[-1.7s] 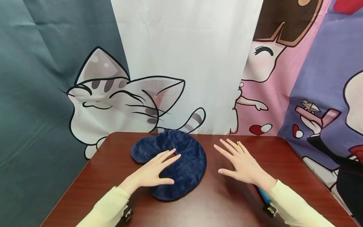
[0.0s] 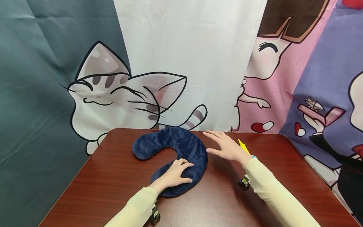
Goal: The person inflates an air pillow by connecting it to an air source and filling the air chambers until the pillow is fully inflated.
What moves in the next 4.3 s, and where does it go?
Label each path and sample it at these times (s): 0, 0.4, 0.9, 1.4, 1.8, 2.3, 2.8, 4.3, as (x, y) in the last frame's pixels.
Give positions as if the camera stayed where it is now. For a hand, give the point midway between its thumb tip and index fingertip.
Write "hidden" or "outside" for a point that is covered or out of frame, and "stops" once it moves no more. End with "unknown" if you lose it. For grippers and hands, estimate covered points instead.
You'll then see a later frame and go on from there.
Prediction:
navy blue U-shaped neck pillow: (192, 151) (192, 152) (191, 154) (190, 155) (188, 155) (183, 153) (178, 155) (176, 158)
left hand: (193, 174) (190, 181) (185, 188) (180, 190) (171, 188) (157, 183) (148, 186) (178, 145)
right hand: (205, 143) (204, 143) (203, 143) (203, 143) (204, 143) (202, 143) (200, 143) (192, 136)

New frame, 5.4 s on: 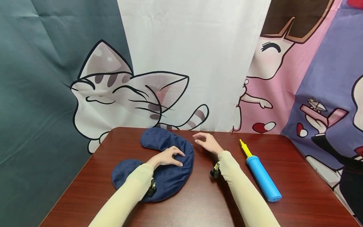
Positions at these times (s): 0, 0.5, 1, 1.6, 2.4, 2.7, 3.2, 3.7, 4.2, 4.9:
navy blue U-shaped neck pillow: (179, 166) (179, 167) (180, 167) (180, 167) (185, 164) stops
left hand: (183, 162) (183, 161) (183, 162) (184, 161) (190, 157) stops
right hand: (194, 139) (192, 145) (192, 146) (194, 147) (200, 146) (200, 146) (201, 149) (202, 152) (202, 154) (202, 160)

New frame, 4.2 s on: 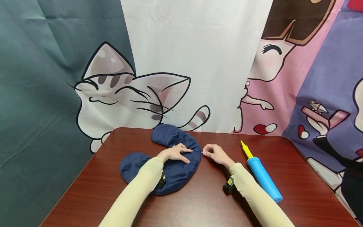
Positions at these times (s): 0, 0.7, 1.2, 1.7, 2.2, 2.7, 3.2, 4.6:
navy blue U-shaped neck pillow: (187, 165) (187, 165) (189, 165) (194, 163) (194, 161) (194, 162) (194, 162) (195, 159)
left hand: (191, 157) (191, 157) (193, 157) (198, 155) (197, 162) (197, 163) (197, 163) (199, 160)
right hand: (203, 154) (203, 161) (205, 157) (210, 152) (210, 152) (210, 155) (209, 161) (210, 161)

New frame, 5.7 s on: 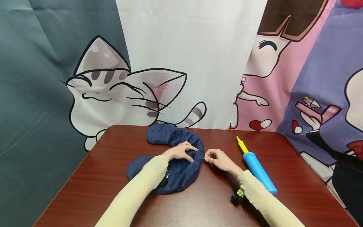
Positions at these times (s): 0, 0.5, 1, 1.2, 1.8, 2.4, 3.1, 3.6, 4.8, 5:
navy blue U-shaped neck pillow: (192, 156) (193, 155) (192, 156) (192, 156) (194, 153) (194, 158) (194, 162) (194, 162) (193, 165) (190, 165)
left hand: (196, 157) (196, 156) (195, 157) (196, 156) (197, 154) (197, 161) (198, 165) (198, 166) (194, 170) (192, 171)
right hand: (205, 160) (205, 162) (204, 165) (204, 166) (207, 163) (209, 160) (209, 164) (208, 171) (200, 178) (202, 173)

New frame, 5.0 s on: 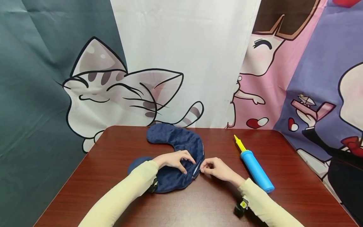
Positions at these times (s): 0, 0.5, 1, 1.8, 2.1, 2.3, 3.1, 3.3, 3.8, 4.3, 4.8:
navy blue U-shaped neck pillow: (188, 164) (185, 166) (183, 166) (187, 159) (187, 159) (187, 159) (186, 162) (185, 162) (182, 161) stops
left hand: (191, 170) (188, 172) (186, 173) (191, 170) (191, 170) (190, 168) (190, 156) (188, 154) (182, 155) (179, 158) (183, 158)
right hand: (200, 172) (203, 159) stops

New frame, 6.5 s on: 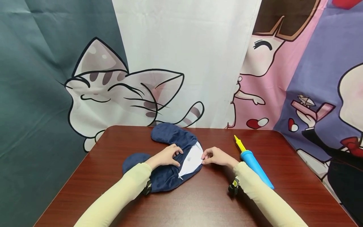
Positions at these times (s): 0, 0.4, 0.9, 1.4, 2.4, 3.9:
right hand: (202, 162) (196, 156) (187, 160) (188, 161) (190, 160) (192, 161)

